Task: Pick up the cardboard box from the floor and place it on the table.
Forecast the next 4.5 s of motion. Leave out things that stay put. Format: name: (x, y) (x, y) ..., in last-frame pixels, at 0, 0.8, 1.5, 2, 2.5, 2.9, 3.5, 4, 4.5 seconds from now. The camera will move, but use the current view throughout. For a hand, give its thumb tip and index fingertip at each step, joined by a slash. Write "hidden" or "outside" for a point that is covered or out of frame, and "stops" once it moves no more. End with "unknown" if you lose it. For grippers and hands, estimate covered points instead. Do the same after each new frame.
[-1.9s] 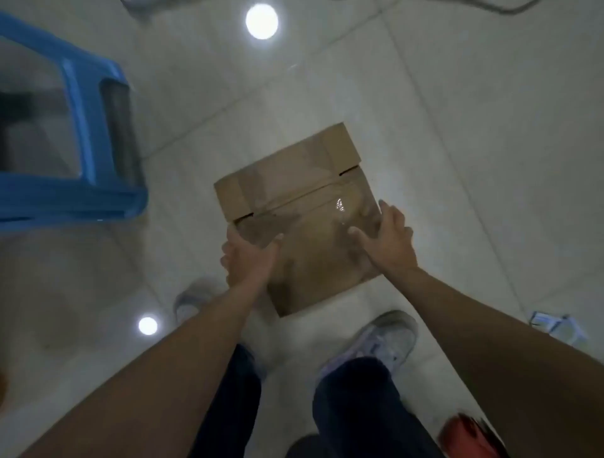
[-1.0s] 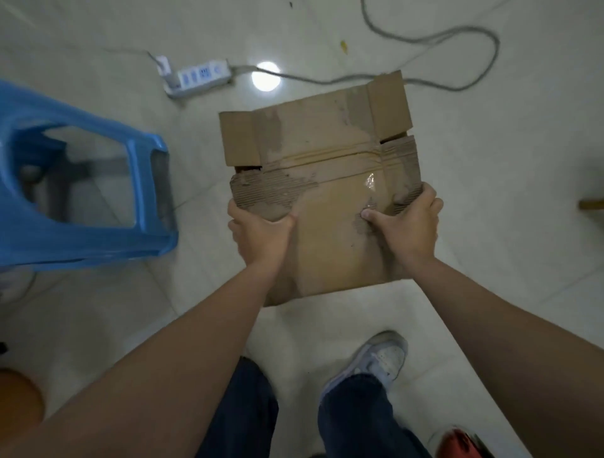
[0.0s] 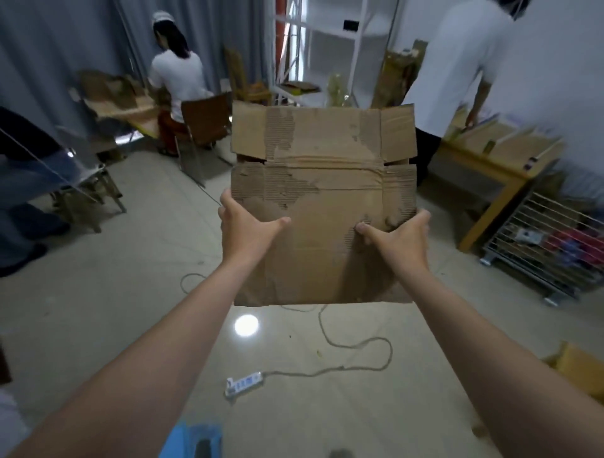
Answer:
brown cardboard box with torn patches: (324, 206) (301, 106) (260, 77) (262, 66) (274, 52) (269, 43) (259, 43) (257, 35) (269, 29)
left hand: (289, 214)/(232, 184) (281, 109)/(241, 89) (245, 76)/(222, 64) (249, 64)/(228, 53) (264, 49)/(246, 40) (260, 41)/(244, 32) (250, 42)/(239, 35) (249, 34)/(240, 27) (262, 28)/(253, 21)
right hand: (357, 223)/(407, 208) (325, 117)/(352, 109) (277, 86)/(297, 81) (277, 71)/(293, 70) (286, 58)/(299, 57) (280, 49)/(291, 47) (268, 48)/(278, 47) (266, 39)/(275, 40) (277, 33)/(285, 32)

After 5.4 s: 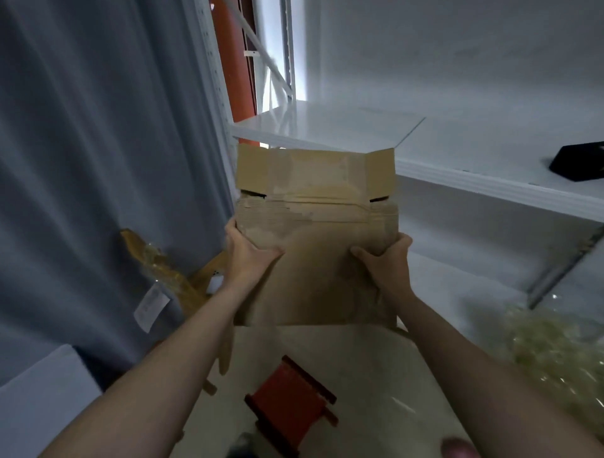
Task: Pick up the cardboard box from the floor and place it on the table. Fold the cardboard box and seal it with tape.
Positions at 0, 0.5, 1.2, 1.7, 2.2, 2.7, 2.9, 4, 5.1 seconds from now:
brown cardboard box with torn patches: (317, 238) (289, 202) (353, 233) (362, 234) (363, 251) (365, 268) (361, 275) (369, 275) (369, 267)
left hand: (285, 247)/(239, 217) (267, 205)/(245, 185) (334, 230)/(310, 212) (344, 231)/(323, 216) (351, 244)/(339, 232) (354, 259)/(342, 243) (351, 265)/(342, 247) (381, 271)/(378, 275) (369, 253)/(365, 261)
right hand: (352, 249)/(390, 235) (315, 211)/(343, 208) (375, 246)/(401, 246) (380, 244)/(405, 246) (377, 259)/(395, 258) (380, 275)/(398, 274) (377, 285)/(393, 282) (398, 266)/(398, 267) (389, 267)/(386, 269)

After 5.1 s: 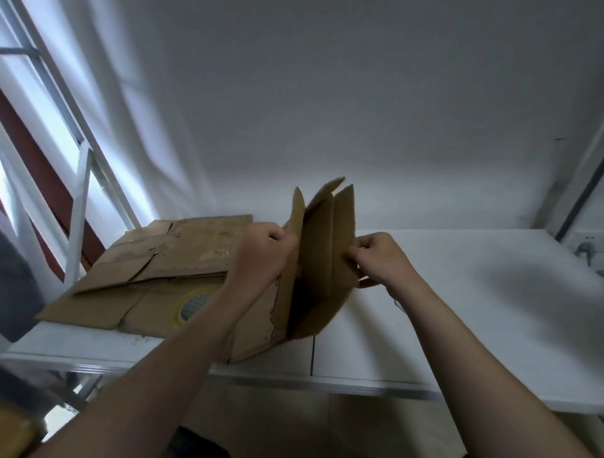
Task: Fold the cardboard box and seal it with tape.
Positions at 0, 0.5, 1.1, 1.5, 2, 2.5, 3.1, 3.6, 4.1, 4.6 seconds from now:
brown cardboard box with torn patches: (300, 274) (299, 234) (301, 247) (303, 251) (294, 256) (262, 262) (275, 264) (269, 268) (267, 269) (286, 265)
left hand: (287, 234)/(283, 260) (230, 183)/(241, 209) (246, 194)/(242, 188) (285, 235)/(257, 206) (268, 260)/(250, 226) (229, 243)/(208, 223) (247, 261)/(221, 209) (245, 266)/(218, 215) (222, 238)/(198, 213) (284, 275)/(265, 230)
right hand: (351, 253)/(344, 263) (370, 217)/(356, 211) (366, 216)/(347, 208) (369, 218)/(356, 208) (369, 233)/(358, 209) (294, 258)/(296, 240) (329, 238)/(359, 172) (332, 191)/(329, 193) (279, 235)/(300, 208) (295, 242)/(301, 217)

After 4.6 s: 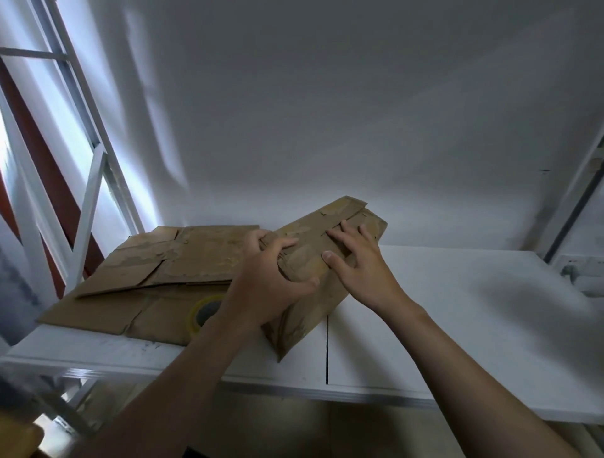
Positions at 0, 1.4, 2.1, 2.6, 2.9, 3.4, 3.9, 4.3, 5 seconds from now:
brown cardboard box with torn patches: (316, 272) (334, 261) (325, 257) (328, 294) (325, 292) (330, 301) stops
yellow roll of packing tape: (209, 317) (209, 317) (209, 317) (209, 317) (209, 317) (209, 317) (217, 312) (243, 256) (320, 227)
left hand: (317, 280)/(297, 238) (310, 254)/(304, 224) (304, 274)/(297, 231) (298, 279)/(304, 241) (311, 273)/(298, 235) (330, 266)/(305, 241) (235, 326)/(222, 304) (239, 254)/(239, 228) (308, 208)/(311, 195)
right hand: (326, 250)/(329, 227) (369, 229)/(372, 215) (360, 228)/(363, 216) (373, 247)/(372, 241) (368, 248)/(370, 234) (361, 251)/(359, 239) (318, 260)/(319, 247) (317, 260)/(323, 233) (321, 257)/(323, 242)

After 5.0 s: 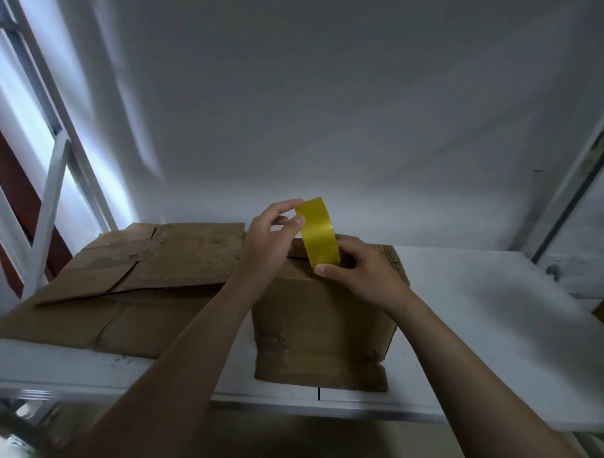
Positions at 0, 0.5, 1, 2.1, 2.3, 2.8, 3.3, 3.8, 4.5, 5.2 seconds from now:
brown cardboard box with torn patches: (324, 310) (324, 313) (324, 313) (324, 313) (324, 313) (324, 313) (324, 313) (324, 313) (324, 313) (310, 312)
yellow roll of packing tape: (317, 234) (293, 216) (275, 215) (282, 204) (294, 189) (322, 187) (324, 192) (291, 195) (245, 211) (217, 210)
left hand: (302, 211)/(305, 196) (279, 224)/(288, 213) (287, 227)/(284, 226) (283, 207)/(285, 215) (282, 201)/(288, 216) (288, 223)/(288, 239) (281, 228)/(278, 248) (236, 231)/(239, 246) (239, 262)/(240, 276) (260, 249)/(257, 231)
right hand: (316, 266)/(317, 248) (308, 230)/(316, 228) (299, 255)/(300, 192) (338, 227)/(319, 189) (331, 227)/(331, 187) (341, 220)/(335, 183) (359, 227)/(336, 187) (330, 226)/(296, 197) (281, 241)/(262, 206) (291, 250)/(264, 211)

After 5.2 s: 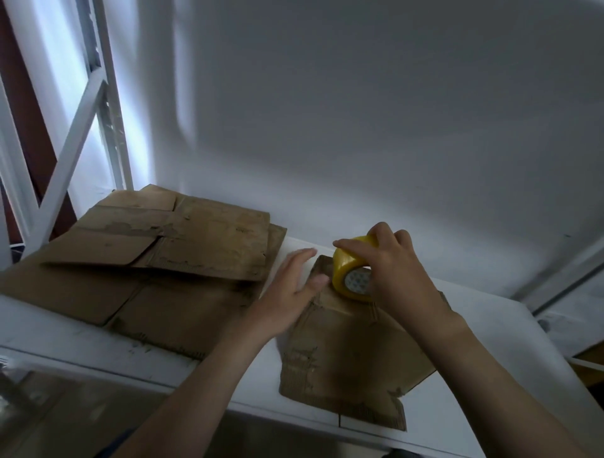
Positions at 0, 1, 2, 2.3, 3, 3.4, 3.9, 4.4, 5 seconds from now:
brown cardboard box with torn patches: (354, 345) (371, 344) (363, 341) (353, 340) (355, 337) (361, 338) (362, 337) (369, 320) (362, 299)
yellow roll of packing tape: (359, 270) (417, 280) (421, 282) (412, 278) (439, 289) (518, 333) (490, 353) (471, 369) (392, 358)
left hand: (325, 274)/(317, 249) (357, 315)/(333, 260) (364, 311)/(340, 256) (395, 321)/(373, 267) (423, 335)/(396, 280) (421, 336)/(393, 277) (432, 340)/(405, 285) (425, 347)/(430, 308) (336, 303)/(378, 290)
right hand: (355, 283)/(338, 236) (429, 283)/(434, 242) (428, 290)/(436, 254) (422, 294)/(438, 257) (444, 309)/(476, 272) (535, 344)/(517, 307) (508, 365)/(486, 326) (464, 389)/(478, 342) (371, 391)/(388, 321)

